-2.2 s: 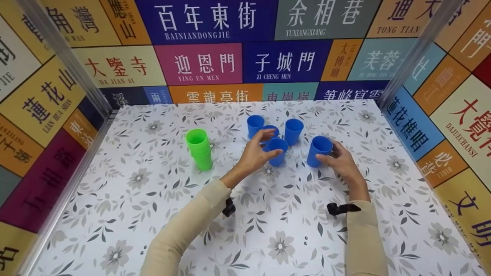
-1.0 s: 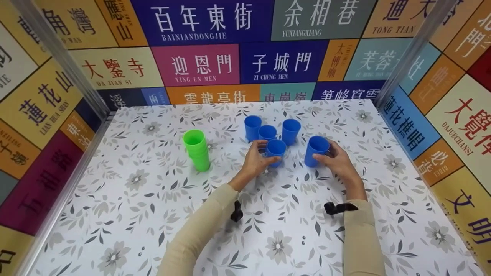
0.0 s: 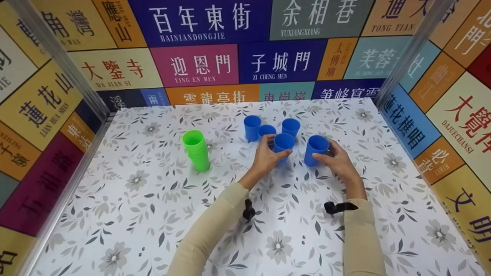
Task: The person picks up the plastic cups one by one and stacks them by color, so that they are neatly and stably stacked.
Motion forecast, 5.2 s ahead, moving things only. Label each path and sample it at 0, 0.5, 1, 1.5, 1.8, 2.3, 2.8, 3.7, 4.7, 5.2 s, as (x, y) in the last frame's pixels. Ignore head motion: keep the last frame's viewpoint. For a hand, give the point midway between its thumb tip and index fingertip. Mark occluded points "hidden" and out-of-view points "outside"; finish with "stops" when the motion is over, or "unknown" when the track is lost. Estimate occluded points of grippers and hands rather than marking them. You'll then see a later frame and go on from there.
blue plastic cup: (283, 146) (297, 132) (318, 128) (318, 145) stops
left hand: (288, 140) (302, 124) (323, 119) (323, 122) (308, 120) (283, 118) (269, 124) (269, 132) (272, 130) (279, 128)

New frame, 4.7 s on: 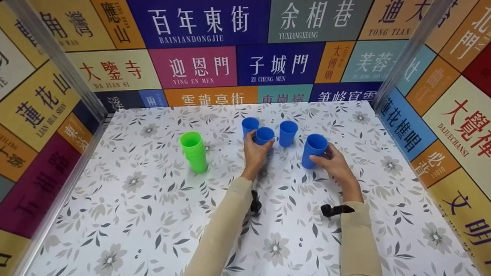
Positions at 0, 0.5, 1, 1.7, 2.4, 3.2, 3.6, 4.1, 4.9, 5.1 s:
blue plastic cup: (265, 140) (271, 138) (289, 128) (311, 123) (325, 133) (324, 132) (317, 143) stops
left hand: (270, 132) (277, 130) (294, 119) (316, 114) (323, 124) (322, 129) (320, 129) (301, 121) (290, 121) (290, 122)

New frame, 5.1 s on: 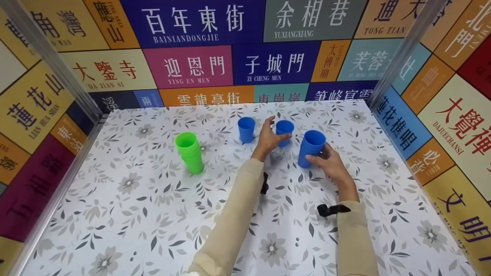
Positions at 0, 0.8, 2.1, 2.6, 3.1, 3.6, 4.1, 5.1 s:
blue plastic cup: (284, 133) (284, 132) (297, 115) (312, 119) (319, 124) (316, 139) stops
left hand: (287, 122) (289, 124) (303, 105) (318, 109) (325, 116) (320, 119) (297, 109) (252, 110)

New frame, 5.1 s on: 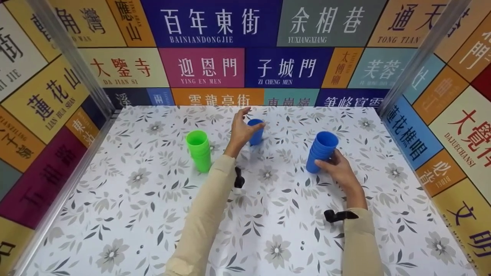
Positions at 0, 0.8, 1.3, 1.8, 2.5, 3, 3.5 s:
blue plastic cup: (255, 132) (256, 131) (268, 127) (285, 121) (314, 116) (330, 122) (331, 130)
left hand: (263, 112) (261, 122) (275, 119) (289, 112) (319, 107) (335, 111) (336, 120)

